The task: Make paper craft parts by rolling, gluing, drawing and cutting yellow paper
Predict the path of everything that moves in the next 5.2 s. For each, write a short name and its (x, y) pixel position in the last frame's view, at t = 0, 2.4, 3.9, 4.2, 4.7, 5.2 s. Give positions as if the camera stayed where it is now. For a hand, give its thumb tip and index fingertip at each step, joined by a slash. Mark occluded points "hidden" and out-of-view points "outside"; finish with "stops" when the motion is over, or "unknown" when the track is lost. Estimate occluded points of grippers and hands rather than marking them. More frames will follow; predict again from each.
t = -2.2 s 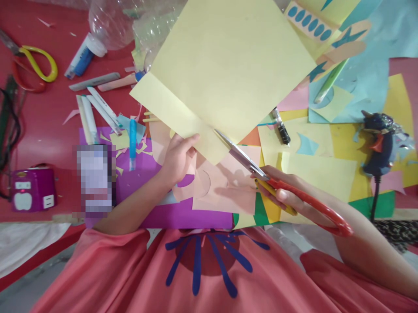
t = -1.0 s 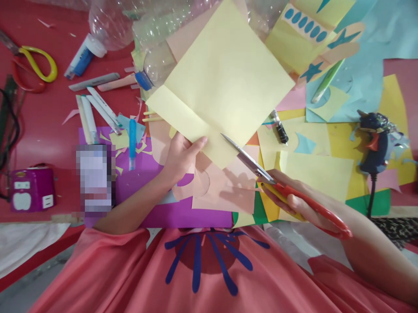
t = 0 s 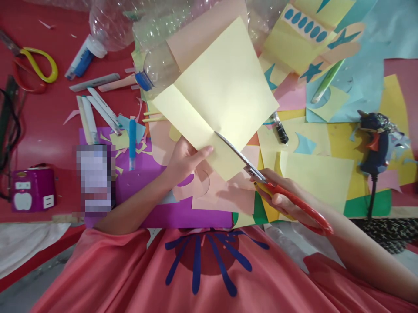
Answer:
large scissors with red and yellow handles: (263, 179) (255, 179) (247, 181) (246, 180) (245, 180) (247, 149)
large pale yellow paper sheet: (223, 96) (237, 123) (238, 132) (239, 132) (238, 128) (229, 108)
left hand: (218, 147)/(211, 138) (225, 156)/(217, 144) (210, 142)/(201, 153) (209, 143)/(204, 150) (206, 143)/(197, 152) (204, 138)/(198, 146)
right hand: (271, 197)/(250, 186) (268, 200)/(242, 187) (255, 200)/(232, 185) (254, 198)/(230, 183) (252, 199)/(231, 185) unknown

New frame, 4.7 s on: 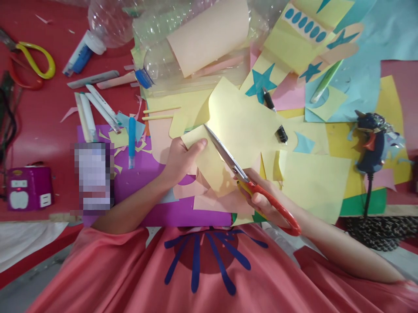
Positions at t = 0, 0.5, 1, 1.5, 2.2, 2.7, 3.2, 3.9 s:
large scissors with red and yellow handles: (245, 177) (246, 147) (247, 129) (246, 113) stops
large pale yellow paper sheet: (238, 126) (229, 107) stops
pale yellow paper strip: (209, 161) (206, 154) (210, 153) (210, 145) (235, 111) (221, 149) (219, 157) (217, 157)
left hand: (205, 141)/(196, 150) (204, 136)/(198, 144) (206, 127)/(201, 127) (210, 131)/(202, 126) (200, 134)/(195, 119) (203, 134)/(190, 114) (207, 140)/(214, 138) (202, 138)/(217, 135)

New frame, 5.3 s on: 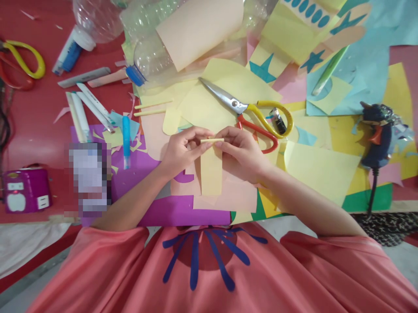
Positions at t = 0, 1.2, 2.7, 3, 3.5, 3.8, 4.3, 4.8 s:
pale yellow paper strip: (212, 163) (214, 165) (210, 159) (214, 161) (213, 160) (215, 155) (208, 156) (207, 152)
left hand: (216, 144)/(212, 137) (202, 140)/(200, 147) (210, 135)/(203, 142) (211, 139)/(206, 146) (211, 149)/(209, 138) (213, 150)/(217, 141) (209, 142)/(213, 130) (205, 141)/(211, 127)
right hand: (212, 142)/(217, 146) (219, 145)/(219, 151) (222, 151)/(206, 137) (226, 140)/(216, 143) (227, 135)/(225, 131) (227, 135)/(228, 125) (240, 120)/(232, 129) (251, 132)/(241, 107)

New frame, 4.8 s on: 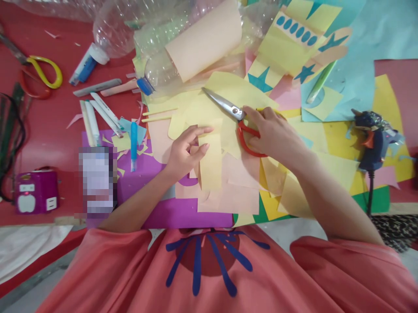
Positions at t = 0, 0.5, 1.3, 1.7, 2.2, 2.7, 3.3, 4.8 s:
large scissors with red and yellow handles: (242, 116) (265, 122) (281, 148) (278, 152) (271, 151) (271, 152) (272, 150) hidden
pale yellow paper strip: (210, 155) (210, 153) (211, 154) (212, 157) (216, 164) (215, 164) (213, 168) (207, 151)
left hand: (208, 144)/(214, 132) (208, 143)/(212, 128) (209, 147)/(211, 128) (211, 151)/(215, 130) (216, 159)/(224, 137) (216, 159)/(224, 138) (215, 157)/(222, 136) (203, 137)/(208, 126)
right hand: (252, 136)/(242, 114) (260, 133)/(261, 123) (275, 160)/(276, 145) (271, 165)/(270, 149) (264, 166)/(263, 150) stops

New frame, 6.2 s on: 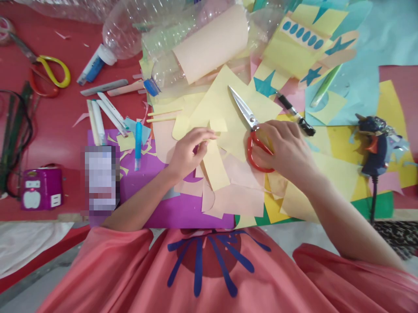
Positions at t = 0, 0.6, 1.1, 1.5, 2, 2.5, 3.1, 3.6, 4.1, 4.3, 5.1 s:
large scissors with red and yellow handles: (253, 125) (263, 120) (267, 119) stops
pale yellow paper strip: (214, 161) (215, 170) (218, 170) (211, 158) (207, 153) (210, 142) (212, 147) (213, 150) (212, 154) (211, 153) (210, 147)
blue-capped plastic bottle wrapped in peach paper: (201, 50) (201, 50) (201, 50) (234, 62) (278, 149) (274, 144) (272, 142) (273, 143) (272, 145) (272, 144) (261, 137)
left hand: (206, 143)/(217, 139) (211, 151)/(221, 149) (206, 152)/(222, 147) (203, 140)/(206, 127) (201, 132)/(195, 121) (212, 141)/(209, 128) (216, 151)/(218, 129) (217, 156)/(223, 132) (220, 160)/(223, 136) (219, 157)/(221, 135) (215, 154)/(212, 127)
right hand: (258, 142)/(257, 129) (269, 131)/(263, 117) (207, 75)/(184, 41) (233, 82)/(223, 48) (274, 161)/(265, 137) (267, 155)/(262, 130) (264, 152)/(267, 129) (267, 154)/(264, 130) (250, 158)/(252, 129) (233, 158)/(237, 123) (224, 152)/(228, 129)

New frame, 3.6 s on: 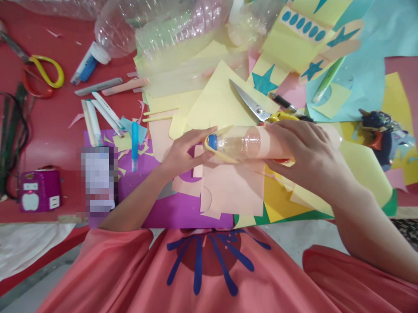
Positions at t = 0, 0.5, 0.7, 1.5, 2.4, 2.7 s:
blue-capped plastic bottle wrapped in peach paper: (272, 142) (271, 144) (270, 143) (259, 135) stops
left hand: (214, 156)/(220, 131) (218, 159)/(220, 135) (216, 157)/(219, 134) (212, 154)/(209, 126) stops
right hand: (266, 153)/(262, 128) (248, 158)/(249, 127) (231, 157)/(234, 121) (222, 151)/(226, 127) (215, 151)/(219, 122) (213, 153)/(224, 128)

